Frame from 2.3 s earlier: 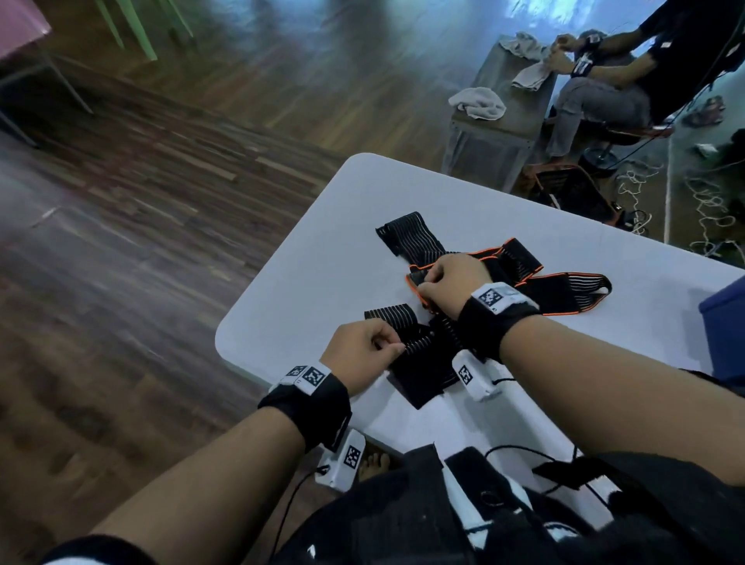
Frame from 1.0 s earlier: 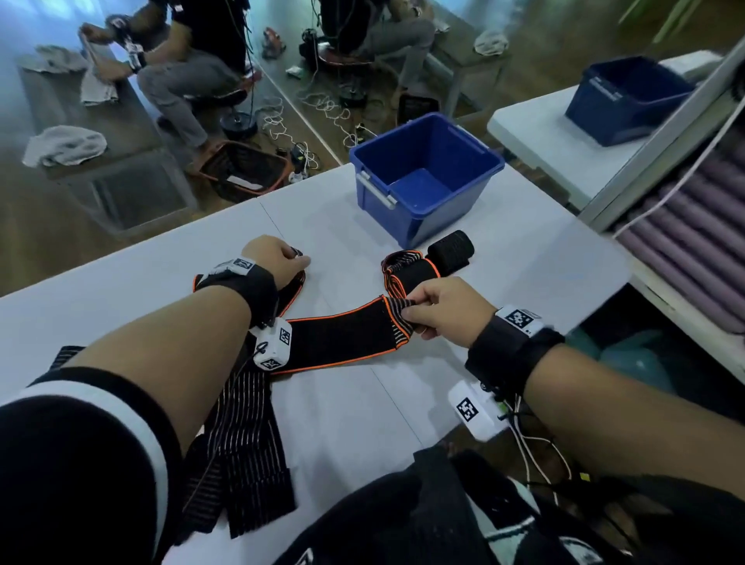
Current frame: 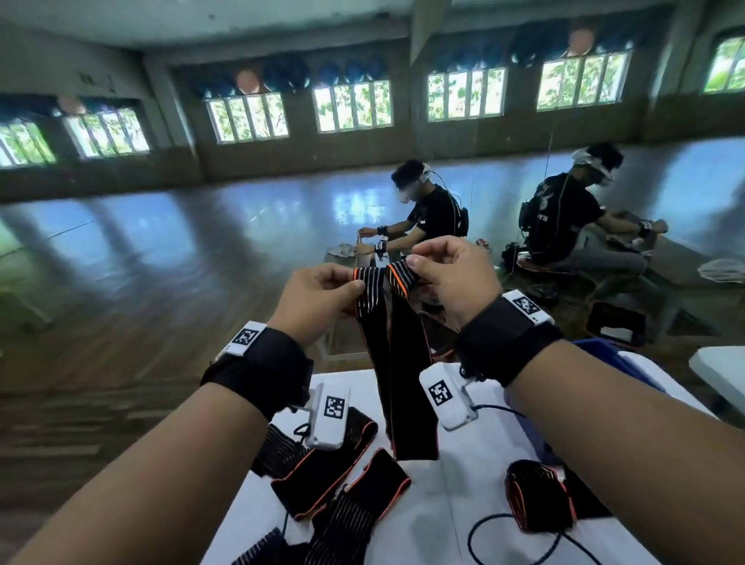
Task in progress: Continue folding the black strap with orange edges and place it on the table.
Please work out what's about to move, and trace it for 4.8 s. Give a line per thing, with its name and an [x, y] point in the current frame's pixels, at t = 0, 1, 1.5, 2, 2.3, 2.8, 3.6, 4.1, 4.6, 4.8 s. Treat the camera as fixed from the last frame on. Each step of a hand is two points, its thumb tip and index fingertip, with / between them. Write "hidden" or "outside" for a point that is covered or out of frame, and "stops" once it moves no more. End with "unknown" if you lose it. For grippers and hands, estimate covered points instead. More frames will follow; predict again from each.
black strap with orange edges: [402, 361] [447, 380] [449, 347] [447, 382] [445, 411] [439, 425] [459, 524] [465, 523] stops
left hand: [360, 287]/[363, 287] [412, 277]/[403, 264] [427, 287]/[436, 279] [411, 331]/[409, 314] [427, 362]/[422, 357] [436, 386]/[438, 356] [428, 454]/[444, 438] [436, 477]/[444, 464] outside outside
right hand: [406, 261]/[412, 255] [439, 270]/[447, 267] [453, 308]/[464, 302] [460, 344]/[467, 337] [461, 351]/[473, 339] [452, 389]/[458, 376] outside outside outside outside

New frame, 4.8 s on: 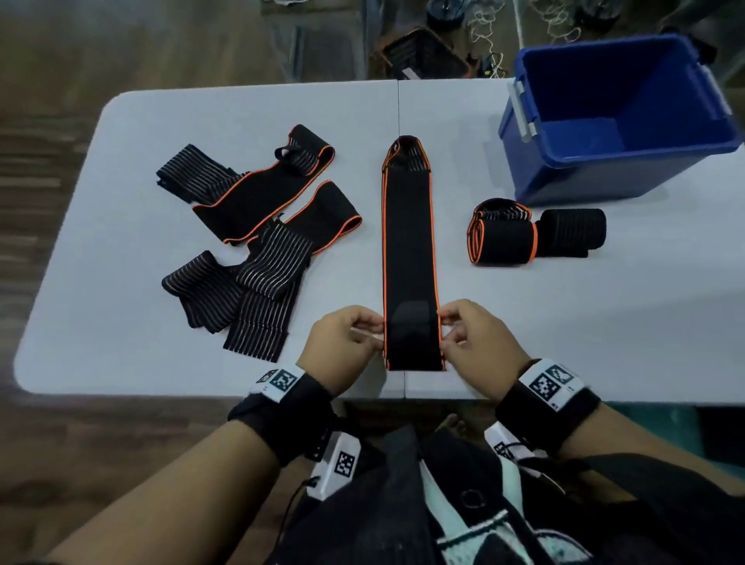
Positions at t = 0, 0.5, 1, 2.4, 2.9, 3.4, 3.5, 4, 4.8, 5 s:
black strap with orange edges: [411, 259] [411, 262] [416, 247] [417, 236] [417, 241] [414, 245] [413, 250] [420, 247] [421, 257] [422, 255]
left hand: [369, 347]/[383, 329] [388, 369]/[390, 336] [391, 315]/[372, 342] [393, 306]/[385, 291] [403, 291]/[387, 278] [398, 291]/[394, 287] [400, 296]/[392, 300] [398, 298]/[386, 313] [404, 292]/[398, 279] [414, 311]/[401, 273]
right hand: [446, 341]/[436, 316] [431, 375]/[429, 322] [439, 323]/[443, 342] [429, 309]/[436, 322] [432, 298]/[455, 316] [423, 299]/[433, 284] [416, 318]/[434, 288] [431, 307]/[438, 311] [429, 298]/[446, 278] [428, 298]/[443, 270]

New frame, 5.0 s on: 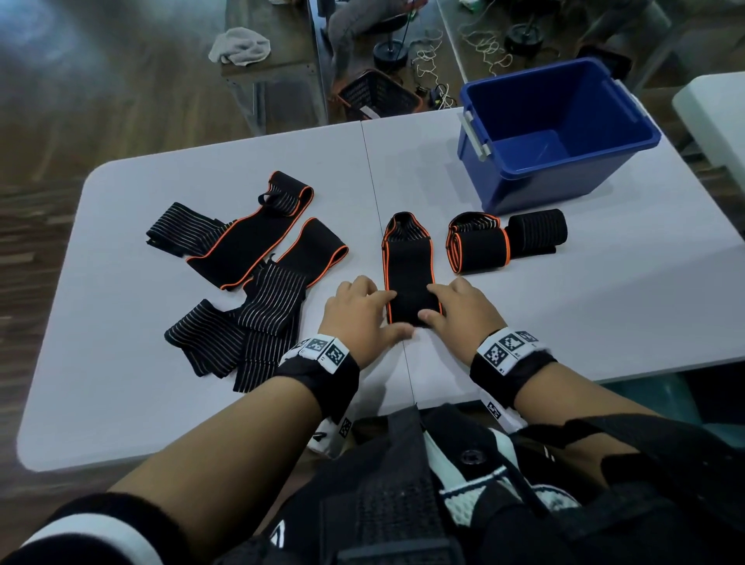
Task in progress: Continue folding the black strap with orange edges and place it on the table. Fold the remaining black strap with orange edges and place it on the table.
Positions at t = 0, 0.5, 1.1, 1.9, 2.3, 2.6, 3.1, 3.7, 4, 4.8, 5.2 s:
black strap with orange edges: [410, 271] [417, 277] [415, 291] [517, 322] [605, 279] [604, 233] [606, 228] [602, 227] [602, 227] hidden hidden
left hand: [411, 325]/[393, 292] [402, 290]/[397, 302] [395, 289]/[385, 279] [509, 323]/[484, 331] [476, 255]/[477, 230] [473, 260]/[474, 234] [450, 259]/[443, 235] [260, 311]/[250, 301] [242, 355]/[231, 340] [225, 353]/[229, 345] [220, 300]/[225, 306]
right hand: [421, 311]/[431, 282] [428, 288]/[437, 306] [430, 296]/[440, 285] [504, 348]/[538, 314] [597, 300]/[636, 275] [605, 249]/[633, 230] [604, 217]/[611, 209] [374, 266]/[378, 263] [325, 270]/[329, 268] [262, 223]/[269, 220] [289, 176]/[288, 167]

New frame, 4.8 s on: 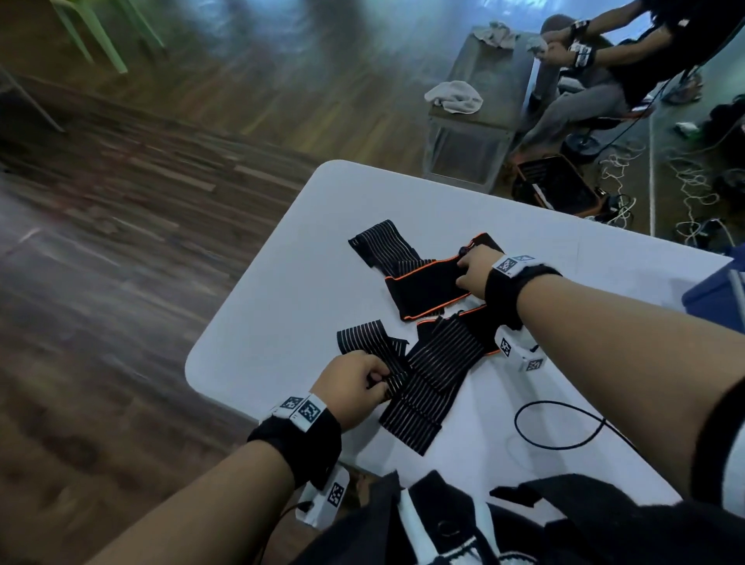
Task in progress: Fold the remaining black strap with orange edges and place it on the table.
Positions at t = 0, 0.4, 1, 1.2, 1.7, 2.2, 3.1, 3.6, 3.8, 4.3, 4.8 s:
black strap with orange edges: [433, 283] [454, 275] [544, 295] [556, 302] [525, 312] [525, 313] [579, 253] outside outside outside outside
left hand: [385, 381]/[388, 373] [413, 335]/[412, 342] [530, 366]/[539, 306] [523, 330]/[537, 313] [431, 304]/[432, 303] [482, 347]/[474, 343] [582, 175]/[605, 139] outside outside outside outside
right hand: [460, 276]/[463, 274] [519, 251]/[520, 242] [650, 301]/[654, 289] [658, 314]/[665, 302] [609, 294]/[614, 282] [580, 289]/[581, 276] [690, 149]/[691, 124] outside outside outside outside

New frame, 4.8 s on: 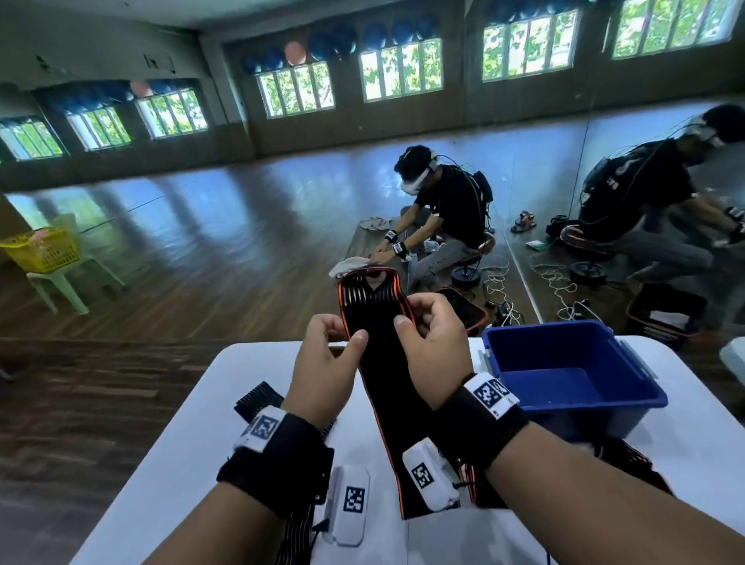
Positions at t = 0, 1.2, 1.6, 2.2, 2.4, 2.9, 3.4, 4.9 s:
black strap with orange edges: [390, 384] [375, 445] [389, 498] [381, 481] [380, 479] [380, 476] [381, 475] [385, 468]
left hand: [363, 330]/[349, 330] [367, 386]/[379, 359] [380, 434]/[396, 409] [359, 475]/[370, 470] outside/[358, 545] [357, 553]/outside [365, 549]/[361, 539] [369, 518]/[359, 525]
right hand: [402, 320]/[403, 304] [382, 532]/[376, 506] outside outside/[398, 551] outside/[396, 559] [399, 545]/outside [393, 544]/[403, 536] [400, 518]/[407, 528]

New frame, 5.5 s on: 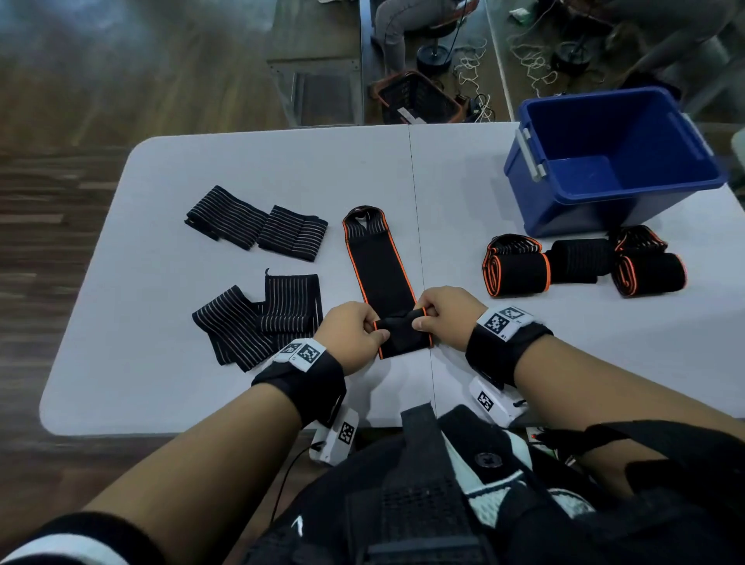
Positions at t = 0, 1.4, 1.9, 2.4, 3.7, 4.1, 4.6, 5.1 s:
black strap with orange edges: [384, 283] [384, 286] [380, 293] [381, 291] [487, 355] [608, 365] [722, 342] [742, 332]
left hand: [386, 329]/[376, 328] [376, 311]/[359, 309] [376, 309]/[365, 298] [365, 326]/[364, 291] [464, 359]/[451, 339] [573, 356]/[554, 347] [684, 359]/[667, 331] [556, 314]/[547, 307]
right hand: [416, 321]/[421, 316] [402, 306]/[425, 332] [404, 300]/[418, 300] [399, 321]/[403, 298] [495, 351]/[503, 338] [608, 365]/[620, 362] [721, 351]/[730, 338] [615, 296]/[621, 300]

